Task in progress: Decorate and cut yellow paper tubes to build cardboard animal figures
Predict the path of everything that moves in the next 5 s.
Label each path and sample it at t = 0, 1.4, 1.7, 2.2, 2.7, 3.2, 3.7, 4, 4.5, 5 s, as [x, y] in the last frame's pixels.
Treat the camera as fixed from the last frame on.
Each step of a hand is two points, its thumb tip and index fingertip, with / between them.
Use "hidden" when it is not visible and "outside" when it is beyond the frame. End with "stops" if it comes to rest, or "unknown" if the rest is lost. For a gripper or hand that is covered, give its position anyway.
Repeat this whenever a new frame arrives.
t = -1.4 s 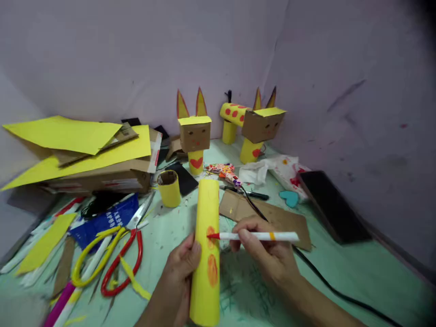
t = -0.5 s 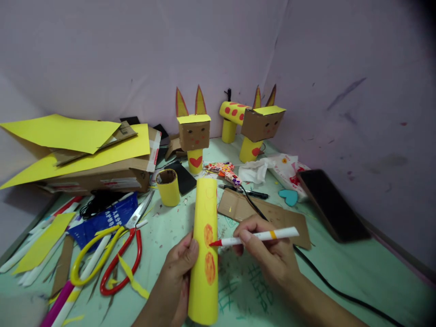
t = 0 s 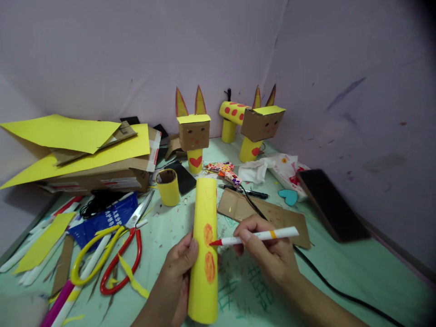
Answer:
white marker with red tip: [254, 237] [255, 235] [255, 234] [257, 233] [254, 239] [254, 230] [252, 236] [255, 228] [253, 232] [253, 232]
right hand: [240, 230]/[238, 245] [240, 228]/[235, 238] [241, 227]/[235, 237] [242, 227]/[237, 237] [239, 232]/[235, 246] [242, 225]/[235, 230] [240, 229]/[237, 243] [243, 221]/[237, 229] [240, 224]/[237, 236] [240, 226]/[234, 236]

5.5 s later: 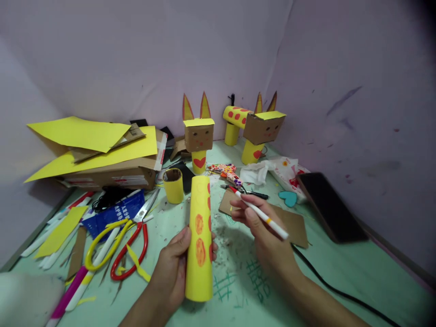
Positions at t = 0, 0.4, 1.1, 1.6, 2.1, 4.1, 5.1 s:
long yellow paper tube with red spots: [200, 238] [208, 247] [203, 243] [199, 242] [203, 243] [204, 233] [197, 253]
white marker with red tip: [260, 213] [244, 217] [253, 216] [260, 213] [254, 217] [257, 217] [254, 206]
left hand: [196, 230]/[204, 226] [204, 235]/[216, 233] [182, 225]/[211, 229] [192, 226]/[208, 227] [196, 230]/[204, 227] [204, 235]/[210, 225] [194, 232]/[197, 223]
right hand: [248, 207]/[243, 197] [228, 223]/[229, 204] [241, 217]/[239, 203] [262, 201]/[247, 206] [257, 209]/[249, 211] [250, 206]/[244, 219] [235, 210]/[241, 222]

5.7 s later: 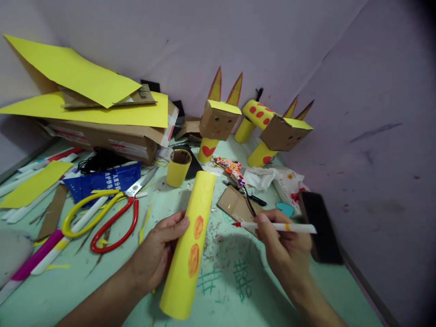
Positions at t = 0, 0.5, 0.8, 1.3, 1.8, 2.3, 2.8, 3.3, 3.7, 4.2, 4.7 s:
long yellow paper tube with red spots: [191, 244] [190, 246] [190, 245] [190, 247] [191, 246] [194, 243] [193, 237] stops
white marker with red tip: [274, 227] [262, 232] [272, 237] [272, 239] [270, 229] [253, 204] [238, 207] [233, 211] [241, 213] [256, 213] [238, 215]
right hand: [260, 218]/[256, 229] [259, 225]/[254, 233] [256, 225]/[250, 232] [253, 225]/[248, 233] [264, 218]/[256, 225] [254, 195]/[242, 202] [241, 200]/[229, 204] [231, 209]/[221, 208] [235, 214]/[229, 210] [246, 210]/[242, 205] [232, 216]/[226, 213]

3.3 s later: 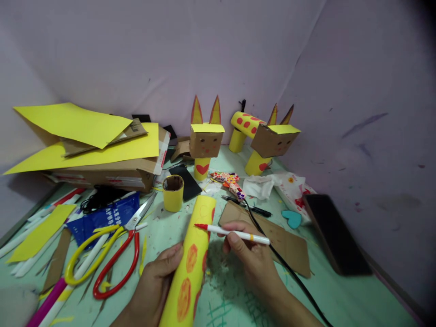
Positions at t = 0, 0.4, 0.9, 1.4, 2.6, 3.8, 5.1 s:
white marker with red tip: [232, 233] [238, 235] [254, 234] [237, 238] [247, 242] [251, 236] [251, 238]
left hand: [191, 246]/[203, 244] [189, 245]/[203, 247] [189, 247]/[197, 240] [189, 250]/[196, 244] [194, 253]/[200, 240] [198, 252]/[202, 238] [193, 253]/[202, 248]
right hand: [228, 232]/[220, 230] [233, 237]/[226, 234] [244, 231]/[239, 226] [230, 240]/[224, 237] [238, 239]/[232, 238] [244, 236]/[235, 235] [242, 233]/[236, 234]

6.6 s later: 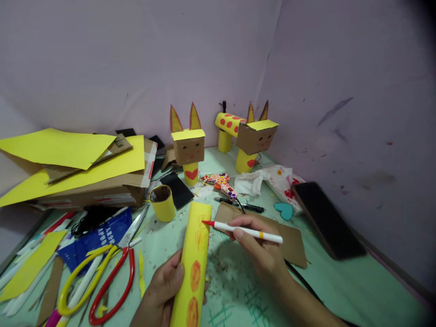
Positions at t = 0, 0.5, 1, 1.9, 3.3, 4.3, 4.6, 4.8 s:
right hand: [234, 229]/[228, 226] [234, 228]/[227, 231] [232, 230]/[225, 227] [232, 234]/[226, 229] [231, 236]/[226, 234] [234, 235]/[230, 235] [233, 235]/[230, 232] [233, 237]/[230, 236]

